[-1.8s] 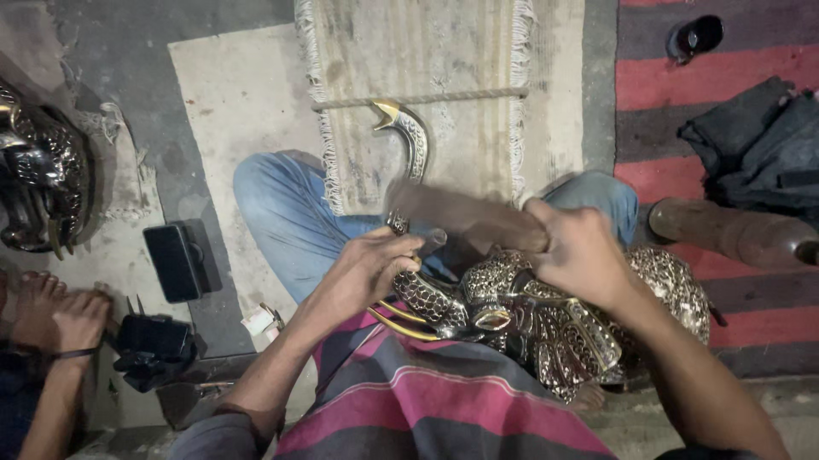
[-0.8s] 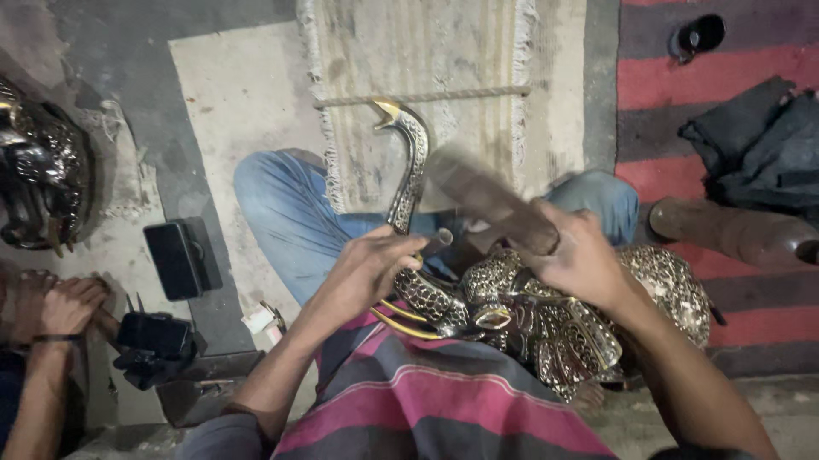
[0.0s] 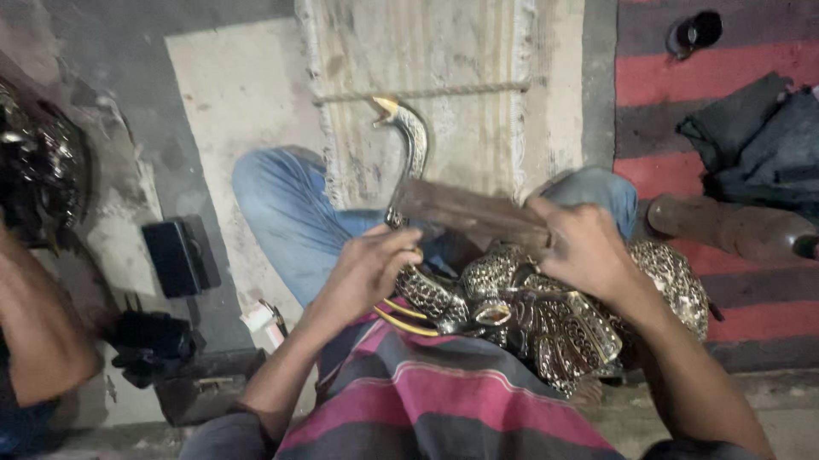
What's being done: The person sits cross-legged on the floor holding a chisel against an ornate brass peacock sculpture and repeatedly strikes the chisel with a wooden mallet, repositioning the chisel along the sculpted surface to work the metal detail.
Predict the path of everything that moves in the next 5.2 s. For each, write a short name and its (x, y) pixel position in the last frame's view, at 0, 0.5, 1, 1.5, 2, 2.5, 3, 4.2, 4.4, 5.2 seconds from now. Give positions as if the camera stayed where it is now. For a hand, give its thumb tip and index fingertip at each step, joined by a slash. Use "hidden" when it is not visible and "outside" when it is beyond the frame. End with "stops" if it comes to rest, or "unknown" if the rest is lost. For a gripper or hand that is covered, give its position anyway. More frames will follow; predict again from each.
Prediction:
wooden mallet stick: (473, 217) (454, 258) (474, 240) (492, 241) (489, 236) (472, 239) (485, 229) (422, 179) (381, 200) (376, 243)
small metal chisel: (426, 238) (429, 247) (431, 257) (433, 258) (436, 259) (435, 259) (434, 246) (368, 252) (371, 255) (376, 278)
left hand: (414, 256)/(415, 239) (413, 271)/(418, 262) (412, 272)/(422, 250) (404, 274)/(424, 250) (401, 273)/(425, 252) (397, 273)/(425, 250) (414, 267)/(421, 242) (389, 263)/(387, 255) (385, 266)/(385, 254) (387, 269)/(394, 264)
right hand: (536, 243)/(534, 218) (485, 329)/(502, 250) (497, 316)/(524, 241) (504, 309)/(547, 246) (509, 308)/(538, 249) (512, 314)/(523, 250) (514, 314)/(530, 243) (506, 231)/(489, 169) (460, 231)/(410, 157) (473, 224)/(389, 207)

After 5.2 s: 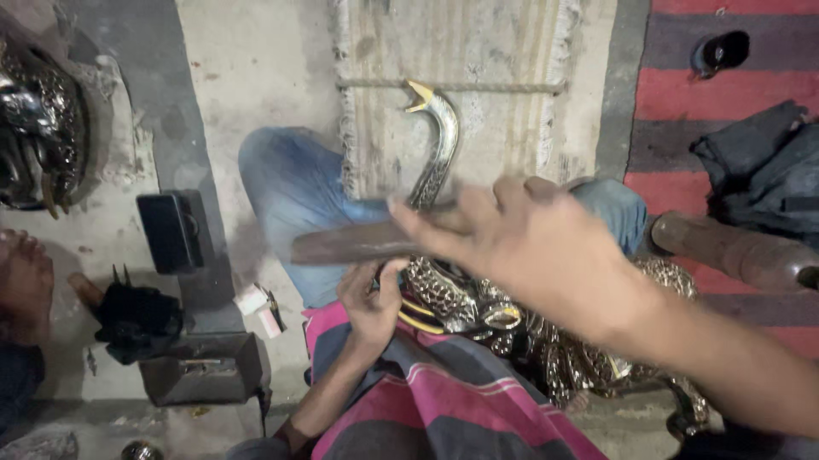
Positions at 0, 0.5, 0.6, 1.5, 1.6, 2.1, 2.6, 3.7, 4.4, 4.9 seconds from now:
wooden mallet stick: (390, 238) (342, 241) (382, 238) (380, 232) (379, 239) (358, 225) (453, 174) (450, 184) (428, 204) (445, 170)
small metal chisel: (379, 271) (379, 274) (380, 269) (382, 266) (382, 270) (381, 266) (407, 224) (412, 228) stops
left hand: (390, 263)/(398, 258) (389, 261)/(399, 255) (389, 262)/(396, 252) (390, 261)/(399, 255) (390, 260)/(400, 253) (393, 256)/(398, 250) (405, 250)/(408, 231) stops
right hand: (491, 226)/(408, 201) (478, 245)/(393, 202) (474, 244)/(404, 200) (465, 242)/(414, 196) (475, 245)/(416, 198) (487, 234)/(418, 187) (507, 237)/(527, 188) (529, 240)/(511, 183) (535, 251)/(503, 196) (526, 251)/(512, 180)

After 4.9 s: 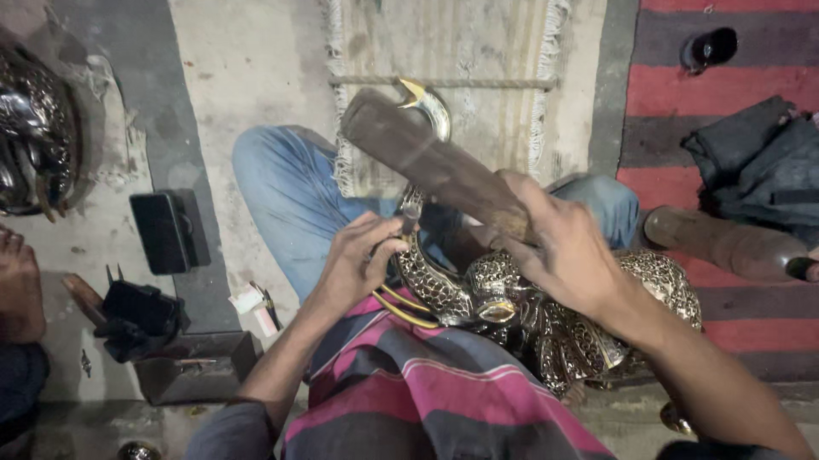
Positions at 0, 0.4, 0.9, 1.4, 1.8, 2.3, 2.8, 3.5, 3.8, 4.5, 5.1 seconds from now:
wooden mallet stick: (439, 166) (437, 192) (444, 215) (536, 265) (518, 252) (495, 247) (489, 248) (483, 240) (508, 233) (491, 245) (559, 244)
small metal chisel: (409, 222) (409, 224) (409, 231) (438, 241) (447, 248) (448, 247) (447, 248) (448, 249) (449, 250) (445, 253) (408, 231)
left hand: (400, 244)/(406, 228) (399, 246)/(404, 224) (400, 249)/(406, 233) (418, 259)/(434, 234) (421, 255)/(441, 238) (424, 255)/(441, 237) (426, 259)/(439, 235) (423, 259)/(438, 237) (426, 259)/(441, 238) (421, 260)/(436, 243) (409, 254)/(409, 236)
right hand: (520, 246)/(505, 175) (536, 259)/(507, 188) (532, 272)/(510, 201) (483, 331)/(512, 311) (482, 310)/(521, 274) (486, 310)/(526, 258) (495, 327)/(522, 257) (490, 313)/(506, 250) (502, 306)/(528, 253) (499, 315)/(524, 248) (530, 325)/(603, 263)

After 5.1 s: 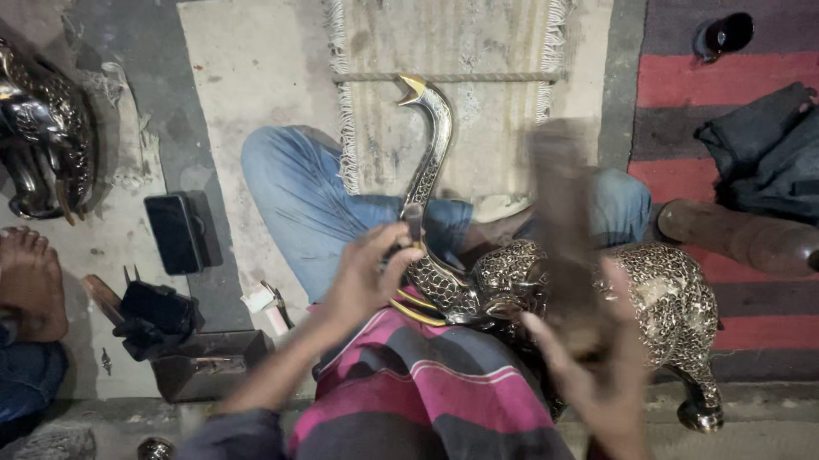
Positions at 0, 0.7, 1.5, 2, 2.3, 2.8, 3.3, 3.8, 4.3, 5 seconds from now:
wooden mallet stick: (567, 239) (431, 177) (425, 166) (430, 208) (427, 203) (422, 164) (426, 178) (364, 173) (400, 229) (389, 222)
small metal chisel: (415, 229) (412, 226) (411, 233) (412, 237) (412, 236) (406, 228) (400, 239) (392, 247) (388, 265) (392, 260)
left hand: (415, 252)/(415, 234) (418, 244)/(410, 228) (416, 250)/(409, 233) (413, 252)/(409, 236) (413, 250)/(407, 233) (413, 245)/(408, 230) (413, 254)/(403, 239) (412, 256)/(401, 245) (407, 258)/(407, 251) (407, 260)/(409, 255)
right hand: (538, 322)/(613, 258) (506, 227)/(505, 194) (501, 224)/(501, 195) (535, 240)/(513, 197) (534, 236)/(516, 190) (497, 220)/(501, 184) (506, 216)/(509, 192) (458, 225)/(471, 185) (507, 224)/(486, 199) (516, 232)/(473, 197)

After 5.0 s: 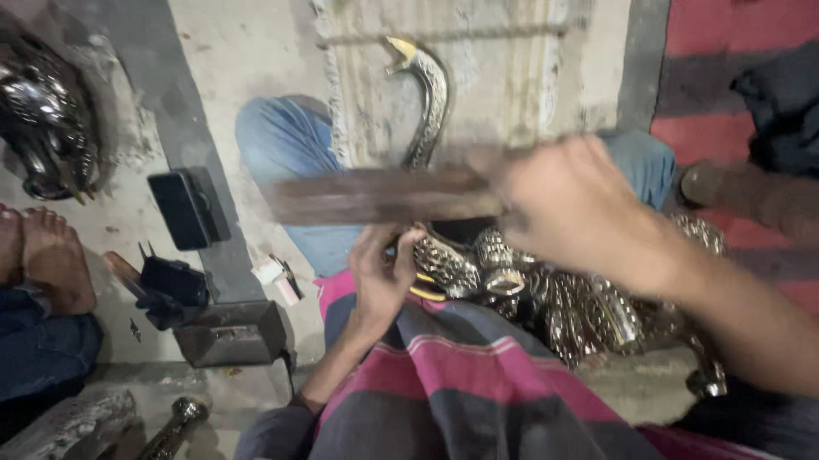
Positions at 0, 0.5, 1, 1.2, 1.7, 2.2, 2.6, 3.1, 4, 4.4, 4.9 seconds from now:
wooden mallet stick: (388, 197) (393, 189) (380, 173) (402, 197) (369, 190) (408, 180) (402, 192) (409, 184) (430, 194) stops
small metal chisel: (395, 234) (398, 231) (401, 223) (400, 230) (398, 227) (408, 217) (407, 225) (410, 221) (416, 223) stops
right hand: (523, 203)/(476, 167) (522, 190)/(500, 159) (501, 208)/(494, 169) (527, 199)/(505, 173) (495, 204)/(476, 175) (502, 200)/(514, 165) (531, 200)/(505, 171) (521, 213)/(511, 180) (559, 206)/(532, 150) (543, 216)/(531, 174) (541, 220)/(528, 173)

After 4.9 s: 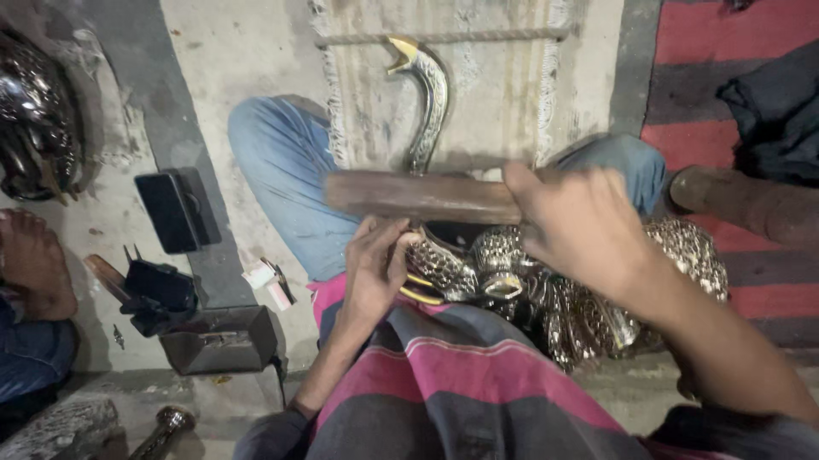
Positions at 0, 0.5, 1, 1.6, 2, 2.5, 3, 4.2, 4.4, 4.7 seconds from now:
wooden mallet stick: (425, 198) (421, 177) (446, 164) (380, 196) (391, 203) (390, 192) (400, 207) (393, 175) (394, 175) (425, 166)
small metal chisel: (412, 226) (410, 211) (392, 227) (391, 229) (395, 233) (396, 230) (396, 236) (396, 218) (396, 217) (386, 224)
left hand: (407, 238)/(412, 224) (413, 228)/(414, 214) (405, 242)/(401, 228) (404, 240)/(402, 237) (401, 243)/(406, 238) (403, 244)/(406, 239) (401, 245)/(411, 239) (404, 235)/(406, 229) (401, 236)/(405, 232) (400, 244)/(400, 232)
right hand: (536, 224)/(524, 178) (528, 213)/(516, 171) (500, 208)/(514, 170) (494, 208)/(481, 184) (513, 218)/(484, 178) (508, 212)/(484, 173) (528, 220)/(493, 174) (506, 206)/(494, 168) (521, 209)/(491, 163) (542, 206)/(529, 165)

